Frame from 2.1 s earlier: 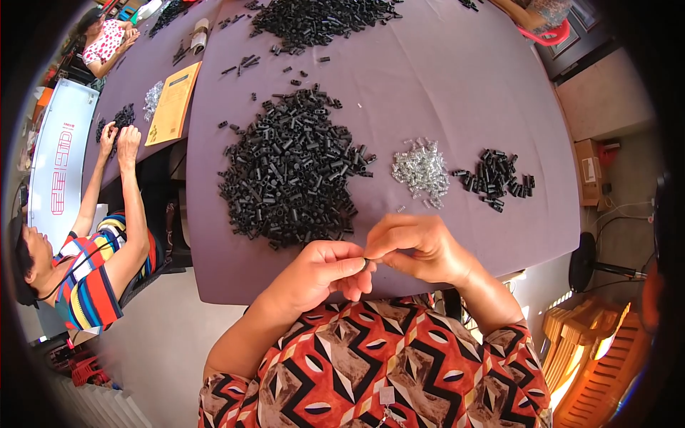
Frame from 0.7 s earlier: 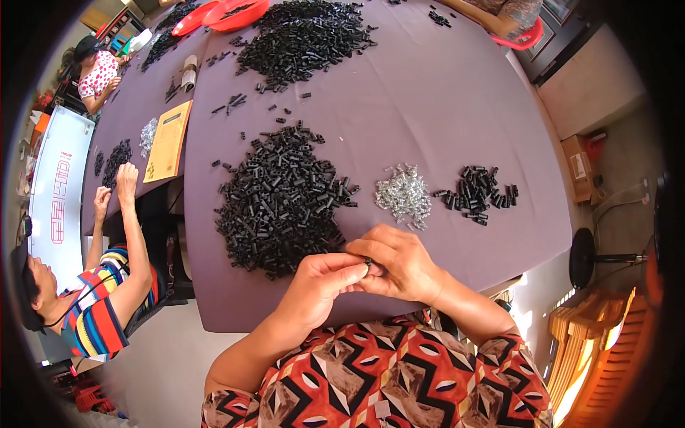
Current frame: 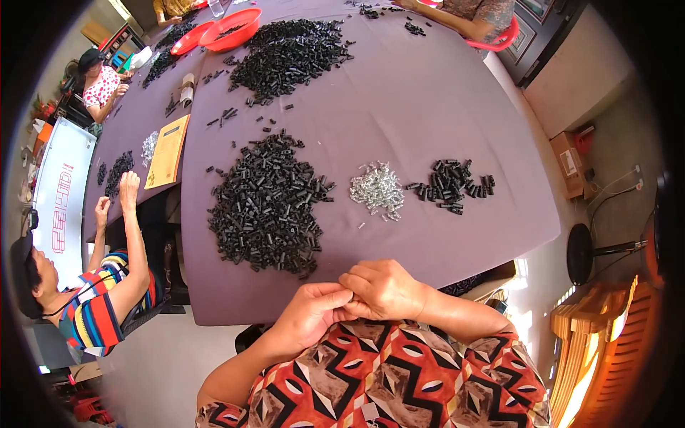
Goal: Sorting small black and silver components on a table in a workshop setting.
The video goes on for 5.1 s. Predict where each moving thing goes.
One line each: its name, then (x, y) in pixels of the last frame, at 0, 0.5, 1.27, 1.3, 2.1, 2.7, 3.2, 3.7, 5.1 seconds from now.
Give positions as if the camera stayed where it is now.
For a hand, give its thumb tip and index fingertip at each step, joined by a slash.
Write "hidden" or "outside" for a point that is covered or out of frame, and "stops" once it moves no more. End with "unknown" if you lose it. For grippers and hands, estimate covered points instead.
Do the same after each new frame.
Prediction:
small pile of black plastic clips: (451, 185) (465, 179) (470, 179) (469, 179) (464, 185) stops
small black plastic clip: hidden hidden hidden hidden hidden hidden (307, 217) (324, 248) (317, 251)
left hand: (344, 290)/(358, 295) (340, 280)/(343, 267) (333, 283)/(337, 272) (335, 283)/(338, 271) (315, 236)/(315, 224) (317, 216)/(318, 209) (308, 222)/(310, 217) (320, 254)/(325, 248) (314, 256)/(320, 249)
right hand: (343, 301)/(343, 281) (410, 198)/(408, 179) (432, 195)/(429, 175) (431, 194)/(429, 176) (414, 215)/(411, 204) (371, 244)/(368, 232) (364, 232)/(359, 219) (375, 243)/(371, 234) (343, 235)/(341, 228)

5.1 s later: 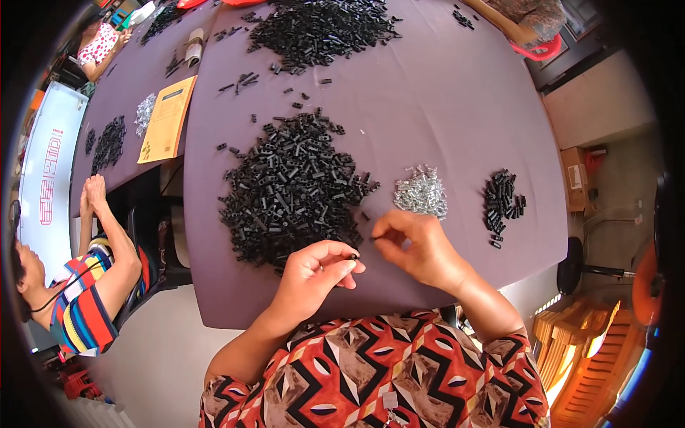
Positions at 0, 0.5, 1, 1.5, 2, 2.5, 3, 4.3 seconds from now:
small black plastic clip: (353, 257) (367, 261) (369, 260) (371, 252) (378, 264) (437, 239) hidden hidden
left hand: (350, 263)/(355, 255) (365, 268)/(365, 261) (363, 264)/(364, 255) (367, 260)/(371, 254) (371, 264)/(386, 270) (371, 243)/(370, 232) (346, 210)/(348, 201) (365, 235)/(366, 226)
right hand: (382, 240)/(381, 234) (380, 264)/(375, 259) (381, 262)/(374, 258) (378, 280)/(380, 227) (368, 280)/(370, 253) (430, 245)/(435, 219) (438, 235)/(442, 220) (412, 255)/(415, 249)

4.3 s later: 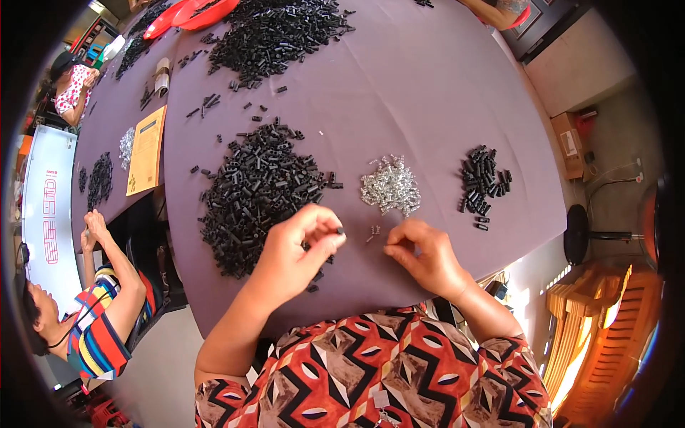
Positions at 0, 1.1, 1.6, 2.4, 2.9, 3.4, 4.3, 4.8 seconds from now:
small black plastic clip: (340, 230) (349, 269) (327, 263) (341, 270) (338, 254) (354, 261) hidden hidden
small black plastic piece: hidden hidden (337, 219) (341, 236) (344, 248) (356, 257) hidden hidden
left hand: (335, 237)/(335, 227) (349, 276)/(350, 268) (330, 270)/(327, 263) (336, 273)/(342, 271) (335, 261)/(341, 254) (342, 266)/(357, 267) (298, 231)/(302, 217) (306, 245)/(303, 238)
right hand: (390, 250)/(392, 244) (358, 271)/(353, 264) (349, 225)/(346, 217) (362, 276)/(349, 264) (351, 277)/(336, 240) (346, 277)/(349, 249) (435, 223)/(437, 197) (391, 244)/(387, 231)

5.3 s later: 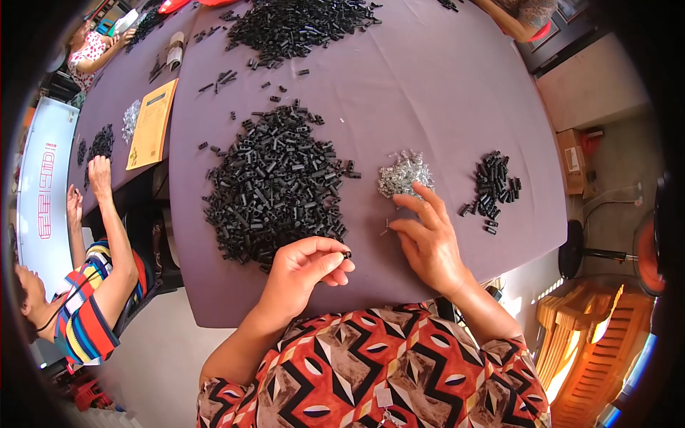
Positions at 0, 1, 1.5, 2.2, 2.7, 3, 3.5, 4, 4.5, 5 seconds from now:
small black plastic clip: (347, 255) (363, 283) (362, 287) (329, 261) (349, 261) (349, 258) (350, 261) (356, 262) hidden hidden
left hand: (336, 257)/(346, 252) (353, 284)/(360, 278) (354, 292)/(361, 281) (324, 267)/(328, 261) (343, 267)/(348, 261) (345, 265)/(347, 259) (343, 268)/(347, 261) (349, 263)/(365, 260) (359, 266)/(376, 269) (456, 247)/(467, 197)
right hand: (402, 237)/(399, 229) (371, 288)/(372, 279) (366, 296)/(370, 285) (353, 253)/(347, 245) (358, 262)/(347, 255) (360, 256)/(348, 247) (356, 270)/(348, 246) (354, 271)/(349, 243) (363, 275)/(362, 251) (478, 214)/(504, 182)

